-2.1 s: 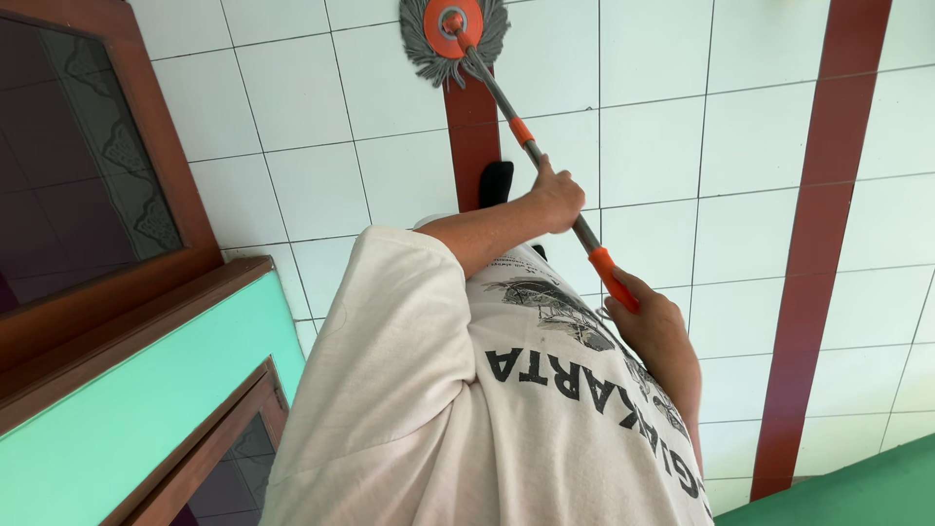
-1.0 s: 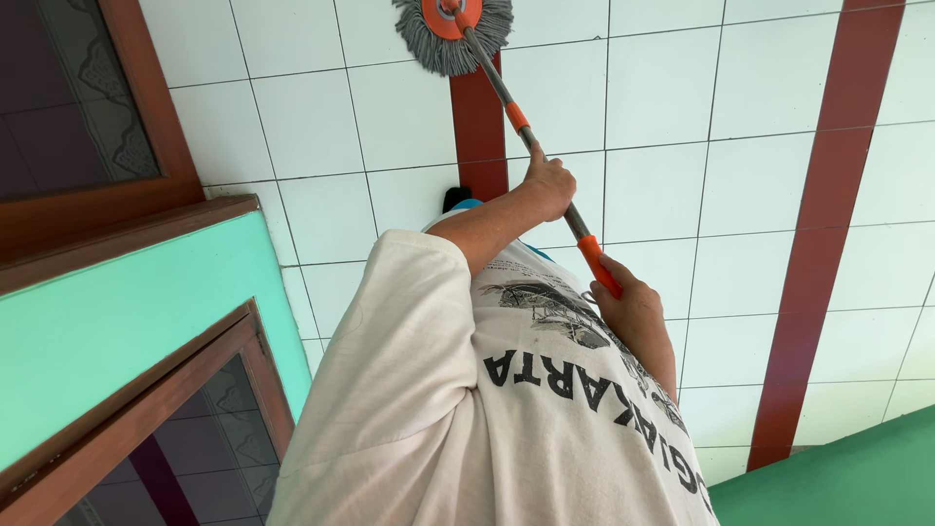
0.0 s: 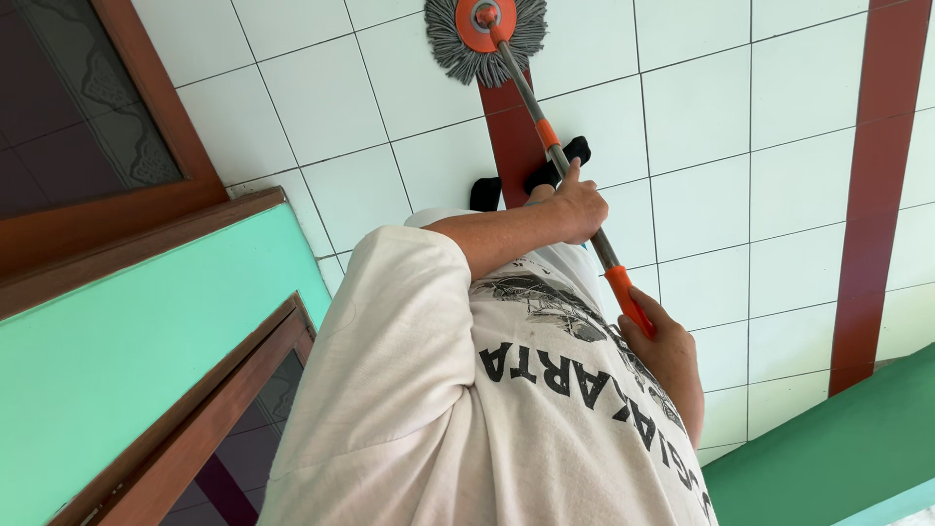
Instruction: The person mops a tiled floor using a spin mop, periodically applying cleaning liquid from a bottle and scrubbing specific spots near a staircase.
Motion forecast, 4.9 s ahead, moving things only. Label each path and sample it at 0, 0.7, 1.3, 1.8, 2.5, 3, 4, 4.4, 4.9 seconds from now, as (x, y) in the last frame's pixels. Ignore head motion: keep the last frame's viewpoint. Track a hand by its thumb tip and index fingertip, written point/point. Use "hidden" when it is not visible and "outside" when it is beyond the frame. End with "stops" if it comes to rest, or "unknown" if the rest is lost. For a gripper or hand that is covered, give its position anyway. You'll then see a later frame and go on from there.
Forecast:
orange and grey spin mop: (549, 140) (547, 158) (558, 223) (575, 303) (574, 314) (553, 319) (568, 359) (581, 367) (594, 397)
left hand: (583, 226)/(578, 226) (572, 248)/(564, 243) (576, 305)/(569, 297) (596, 377)/(588, 372) (590, 383)/(583, 375) (570, 389)/(563, 383) (585, 414)/(579, 405) (599, 418)/(594, 410) (610, 448)/(605, 441)
right hand: (622, 323)/(634, 294) (598, 342)/(608, 312) (602, 397)/(610, 366) (625, 481)/(633, 448) (617, 486)/(626, 454) (584, 494)/(596, 463) (606, 516)/(613, 487) (620, 510)/(625, 479) outside/(642, 513)

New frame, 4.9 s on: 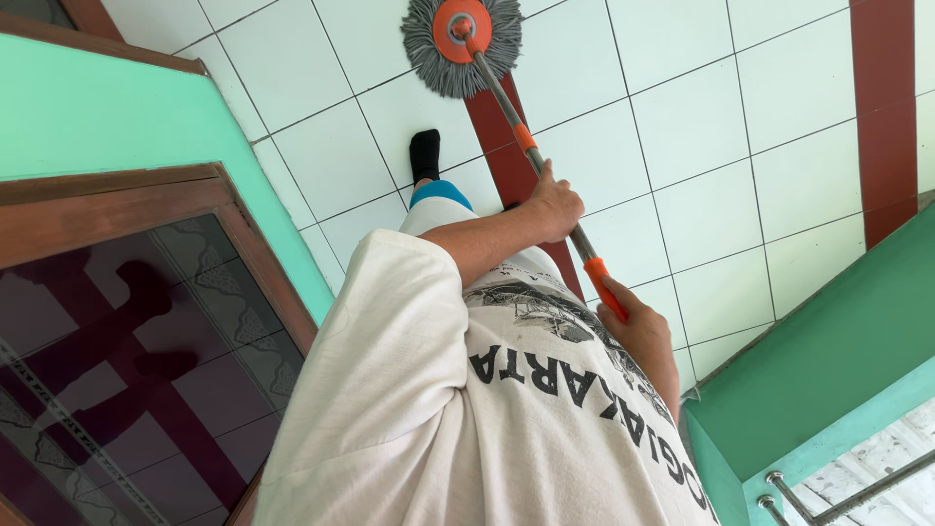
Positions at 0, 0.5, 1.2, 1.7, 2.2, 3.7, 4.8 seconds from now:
orange and grey spin mop: (527, 145) (544, 174) (543, 174) (516, 203) (494, 239) (522, 254) (418, 148)
left hand: (565, 228)/(558, 223) (582, 255)/(576, 259) (576, 258)/(571, 260) (528, 292)/(523, 294) (490, 319)/(485, 318) (562, 327)/(557, 321) (487, 225)/(483, 224)
right hand: (600, 310)/(607, 282) (624, 348)/(633, 316) (611, 351)/(623, 322) (537, 395)/(557, 367) (482, 428)/(503, 407) (595, 424)/(602, 391) (512, 308)/(525, 275)

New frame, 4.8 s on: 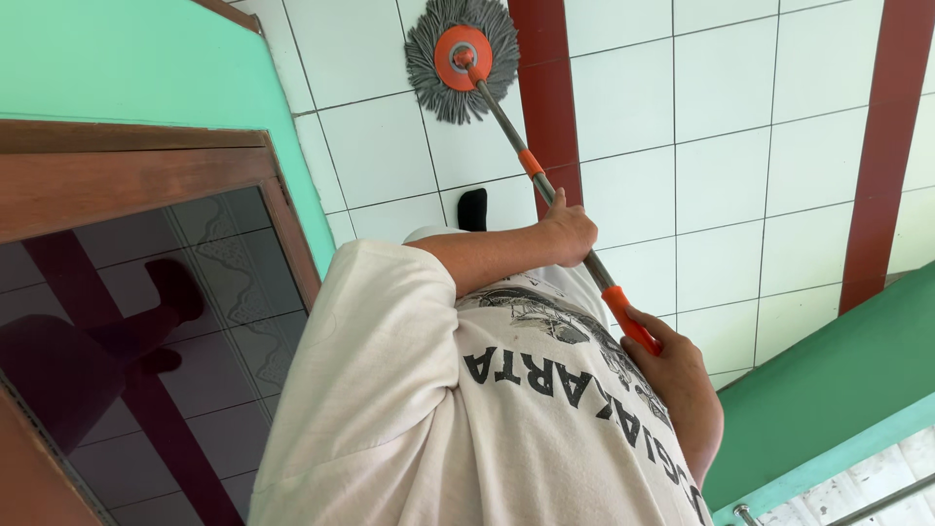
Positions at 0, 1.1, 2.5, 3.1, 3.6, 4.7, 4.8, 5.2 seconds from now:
orange and grey spin mop: (533, 169) (462, 119) outside outside outside outside outside outside
left hand: (578, 253)/(571, 251) (529, 195)/(522, 192) (544, 66)/(549, 33) outside outside outside outside outside
right hand: (624, 343)/(631, 312) (582, 262)/(584, 231) (625, 85)/(614, 63) outside outside outside outside outside

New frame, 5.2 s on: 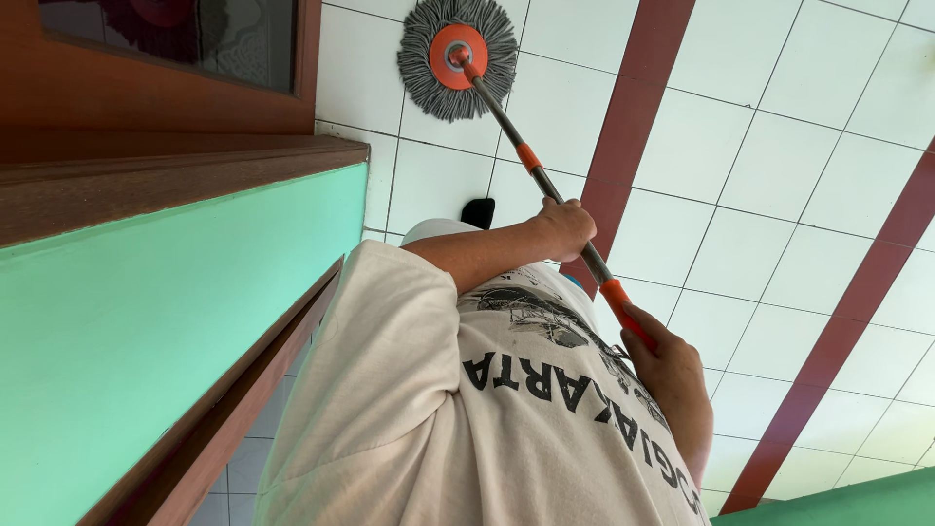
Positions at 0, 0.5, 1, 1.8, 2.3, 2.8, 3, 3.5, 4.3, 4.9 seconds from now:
orange and grey spin mop: (532, 164) (555, 169) (580, 93) (678, 45) (729, 43) (795, 49) (802, 41) outside outside outside
left hand: (575, 252)/(572, 246) (586, 265)/(583, 258) (585, 189)/(588, 186) (679, 153)/(676, 152) (712, 153)/(708, 150) (752, 157)/(755, 162) (755, 151)/(757, 156) (808, 76)/(806, 81) (869, 32)/(864, 35) outside
right hand: (626, 333)/(631, 306) (625, 351)/(631, 325) (619, 265)/(625, 241) (757, 217)/(754, 194) (810, 210)/(801, 187) (838, 228)/(834, 211) (811, 225)/(811, 210) (857, 138)/(852, 131) (922, 81)/(915, 84) outside

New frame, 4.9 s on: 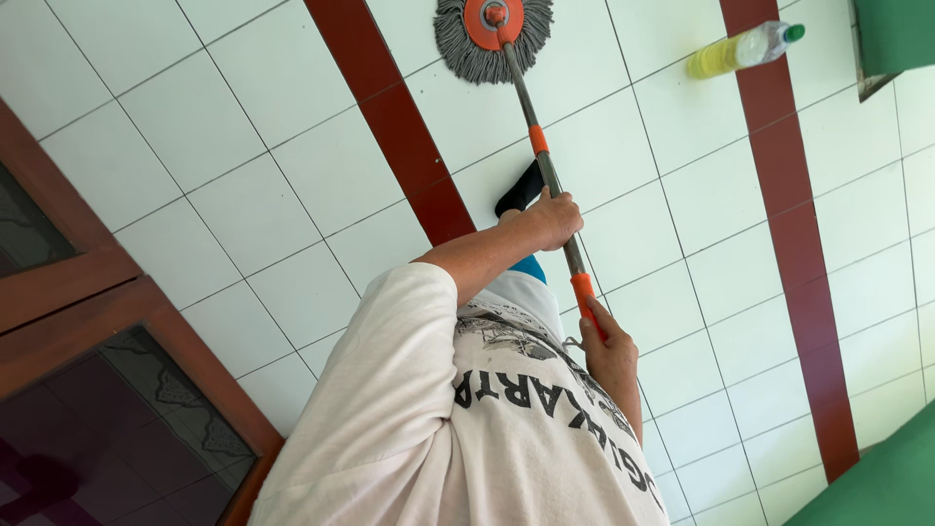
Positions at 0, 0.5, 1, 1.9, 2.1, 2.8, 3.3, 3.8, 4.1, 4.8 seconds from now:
orange and grey spin mop: (541, 146) (585, 27) outside outside outside outside outside outside outside outside
plastic bottle of yellow liquid with green cap: (742, 51) (742, 51) (742, 51) (742, 51) (742, 51) (742, 51) (742, 51) (742, 51) (721, 53) outside
left hand: (559, 239)/(563, 241) (608, 130)/(614, 133) (646, 107)/(646, 106) outside outside outside outside outside outside outside
right hand: (586, 325)/(592, 305) (662, 198)/(661, 177) (717, 161)/(711, 143) outside outside outside outside (747, 39)/(774, 40) (740, 48)/(754, 45) outside

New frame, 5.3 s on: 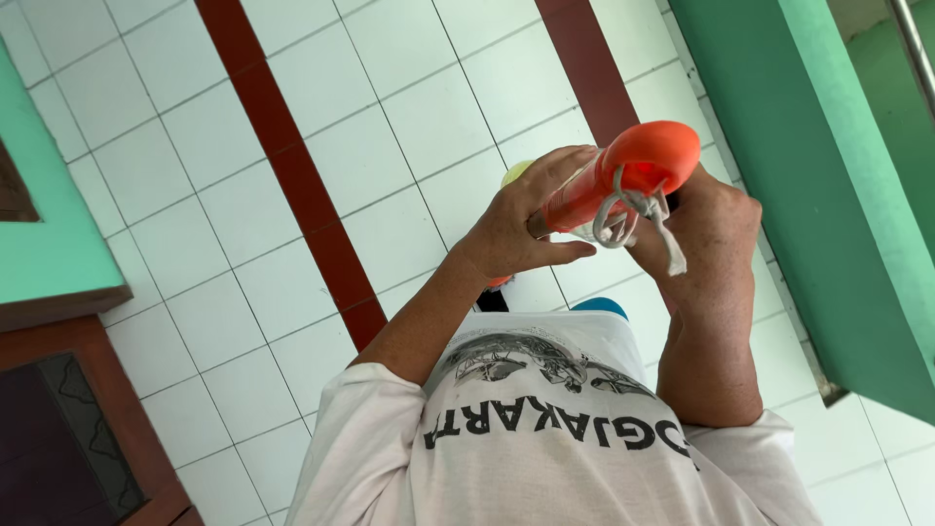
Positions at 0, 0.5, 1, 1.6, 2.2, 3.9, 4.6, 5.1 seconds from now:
orange and grey spin mop: (538, 225) (433, 88) outside outside outside hidden outside outside
plastic bottle of yellow liquid with green cap: (562, 197) (453, 5) outside outside outside (549, 47) outside outside
left hand: (596, 260)/(595, 151) (495, 111)/outside outside outside outside unknown
right hand: (595, 205)/(632, 176) (451, 2)/outside outside outside outside (534, 83)/(571, 84) (502, 52)/(511, 51) outside

